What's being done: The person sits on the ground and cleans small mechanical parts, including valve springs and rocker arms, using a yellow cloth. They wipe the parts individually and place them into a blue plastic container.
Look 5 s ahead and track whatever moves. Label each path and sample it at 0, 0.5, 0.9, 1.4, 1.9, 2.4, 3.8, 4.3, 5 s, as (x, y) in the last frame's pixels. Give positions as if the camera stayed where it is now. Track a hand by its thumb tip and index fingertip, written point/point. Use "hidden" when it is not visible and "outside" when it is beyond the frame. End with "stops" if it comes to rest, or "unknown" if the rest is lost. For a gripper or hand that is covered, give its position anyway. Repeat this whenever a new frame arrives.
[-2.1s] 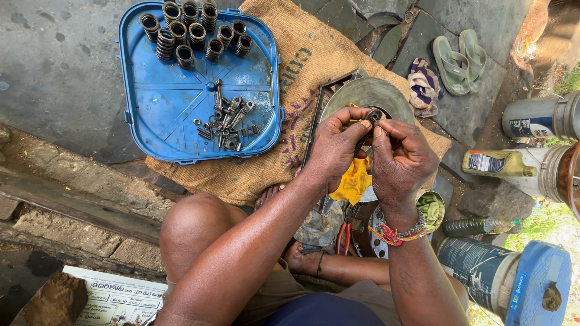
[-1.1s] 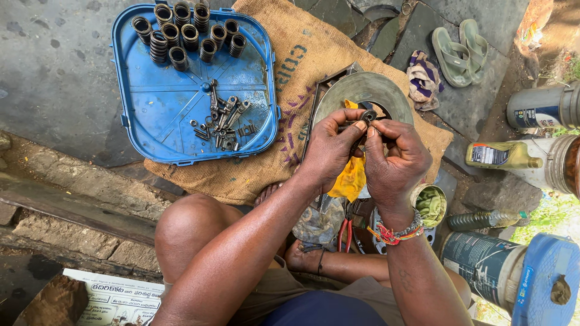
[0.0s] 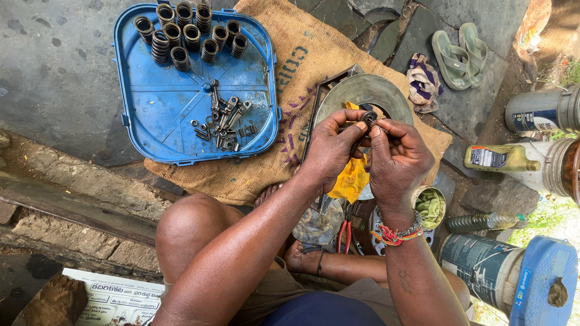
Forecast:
thin metal pin: hidden hidden hidden (391, 131) (391, 140) (384, 118) (392, 127) (383, 126) (377, 128)
right hand: (377, 128)/(381, 122) (374, 130)/(376, 123) (374, 130)/(378, 125) (400, 137)/(404, 134) (404, 121)/(401, 114) (376, 120)/(386, 112) (401, 128)/(407, 119) (386, 131)/(389, 122) (382, 133)/(383, 126)

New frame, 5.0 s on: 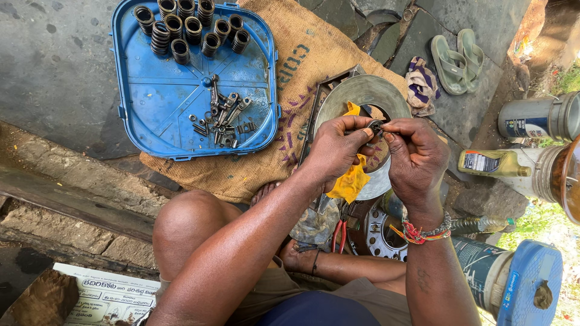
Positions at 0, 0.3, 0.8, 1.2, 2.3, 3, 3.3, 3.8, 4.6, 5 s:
dark metal rocker arm: (373, 128) (371, 129) (369, 132) (366, 135) (372, 133) (322, 62) (330, 72) (346, 91) (338, 74) (348, 94)
thin metal pin: (382, 129) (378, 133) (375, 137) (373, 137) (391, 141) hidden hidden hidden hidden hidden
left hand: (370, 131)/(375, 127) (368, 132)/(374, 130) (362, 135)/(368, 132) (362, 137)/(367, 135) (369, 135)/(372, 132) (318, 71)/(321, 61) (346, 84)/(347, 72) (356, 96)/(359, 91) (337, 82)/(340, 77) (364, 119)/(369, 108)
right hand: (386, 134)/(388, 128) (384, 137)/(385, 131) (382, 142)/(382, 136) (380, 146)/(378, 140) (399, 146)/(404, 142) (336, 157)/(344, 149) (336, 147)/(342, 152) (216, 121)/(215, 117) (184, 114)/(188, 113) (222, 120)/(212, 118)

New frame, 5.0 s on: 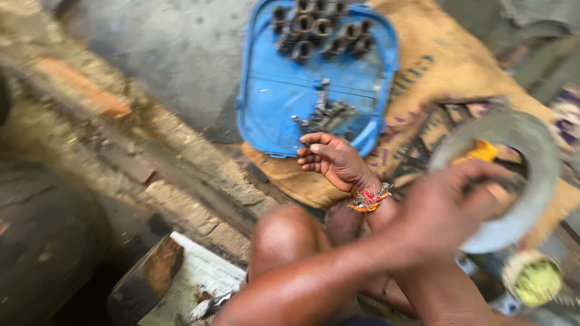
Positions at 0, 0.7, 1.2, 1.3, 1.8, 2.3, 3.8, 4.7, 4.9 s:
dark metal rocker arm: (469, 154) (476, 178) (479, 171) (479, 170) (477, 170) (475, 169) (420, 166) stops
yellow cloth: (480, 154) (483, 228) (500, 238) (500, 238) (500, 238) (504, 235) (479, 210) (463, 199) (465, 201)
left hand: (488, 192)/(496, 179) (474, 182)/(476, 173) (477, 177)/(477, 169) (477, 175)/(478, 167) (473, 174)/(475, 166) (472, 174)/(472, 167) (431, 181)/(423, 164) (425, 181)/(419, 163) (425, 182)/(419, 163)
right hand: (315, 148)/(305, 143) (456, 239)/(462, 233) (471, 202)/(475, 197) (464, 193)/(467, 188) (441, 204)/(449, 192) (422, 220)/(428, 217) (428, 212)/(435, 212) (459, 209)/(467, 189) (460, 209)/(468, 191)

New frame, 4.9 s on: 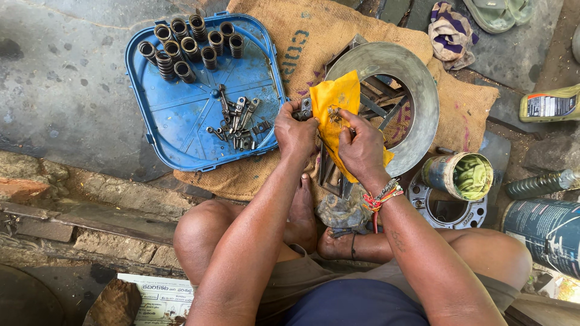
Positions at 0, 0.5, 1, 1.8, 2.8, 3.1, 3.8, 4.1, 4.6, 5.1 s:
dark metal rocker arm: (304, 109) (303, 108) (303, 109) (303, 108) (305, 86) (362, 117) (357, 117) (344, 107) (350, 117) (367, 115)
thin metal pin: hidden hidden hidden hidden (374, 150) (392, 154) (392, 139) hidden hidden hidden
yellow cloth: (339, 118) (337, 116) (336, 116) (335, 116) (344, 136) (357, 137) stops
dirty grey rag: (343, 210) (343, 210) (343, 210) (343, 210) (343, 210) (343, 210) (343, 210) (343, 210) (350, 210) (355, 204)
left hand: (316, 119)/(305, 106) (314, 120)/(304, 106) (314, 120)/(303, 106) (315, 119)/(304, 105) (317, 96)/(308, 79) (366, 129)/(365, 109) (365, 129)/(361, 109) (353, 116)/(350, 97) (356, 127)/(354, 109) (371, 128)/(371, 107)
right hand: (345, 128)/(343, 109) (343, 130)/(339, 113) (338, 136)/(336, 116) (343, 136)/(342, 115) (380, 152)/(375, 140) (407, 151)/(400, 147) (399, 145)/(398, 137) (362, 214)/(363, 211) (338, 244)/(337, 238) (357, 225)/(356, 218)

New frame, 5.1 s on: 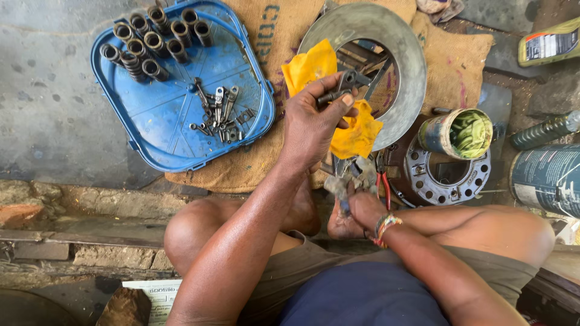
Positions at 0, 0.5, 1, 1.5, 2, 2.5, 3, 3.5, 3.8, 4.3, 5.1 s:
dark metal rocker arm: (343, 86) (359, 102) (358, 99) (357, 98) (355, 98) (352, 97) (351, 99) (350, 98) (349, 97) (347, 99) (346, 100)
dirty grey rag: (350, 181) (350, 180) (351, 184) (354, 185) (332, 180) stops
left hand: (348, 99)/(347, 77) (366, 112)/(368, 93) (364, 110)/(366, 91) (364, 111)/(364, 91) (361, 109)/(362, 87) (359, 109)/(359, 87) (362, 111)/(359, 88) (361, 107)/(358, 84) (359, 108)/(356, 85) (359, 108)/(356, 87) (351, 110)/(348, 86)
right hand: (357, 201)/(356, 195) (352, 190)/(359, 188) (362, 182)/(362, 179) (374, 180)/(375, 172) (390, 145)/(391, 135) (369, 105)/(376, 94) (364, 107)/(368, 97) (361, 106)/(368, 94) (360, 102)/(371, 96) (358, 102)/(365, 98) (363, 99)/(364, 99)

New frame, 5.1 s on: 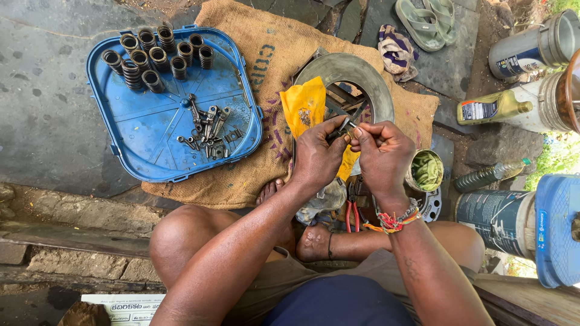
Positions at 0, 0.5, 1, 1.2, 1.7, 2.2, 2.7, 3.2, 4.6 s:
dark metal rocker arm: (342, 128) (343, 128) (345, 128) (342, 129) (345, 128) (341, 127) (346, 125) (349, 120) (325, 91)
thin metal pin: (353, 125) (353, 125) (352, 128) (350, 126) (351, 128) (352, 123) (361, 128) (384, 132) hidden
left hand: (346, 136)/(344, 116) (343, 139)/(344, 118) (340, 140)/(346, 118) (341, 139)/(343, 118) (341, 139)/(346, 118) (348, 136)/(346, 119) (353, 134)/(353, 119) (352, 132)/(347, 114) (332, 103)/(327, 84)
right hand: (357, 128)/(358, 129) (358, 129)/(360, 125) (358, 127)/(358, 126) (352, 132)/(354, 129) (356, 130)/(355, 133) (353, 130)/(356, 125) (364, 134)/(363, 128) (387, 139)/(382, 125) (364, 151)/(360, 151)

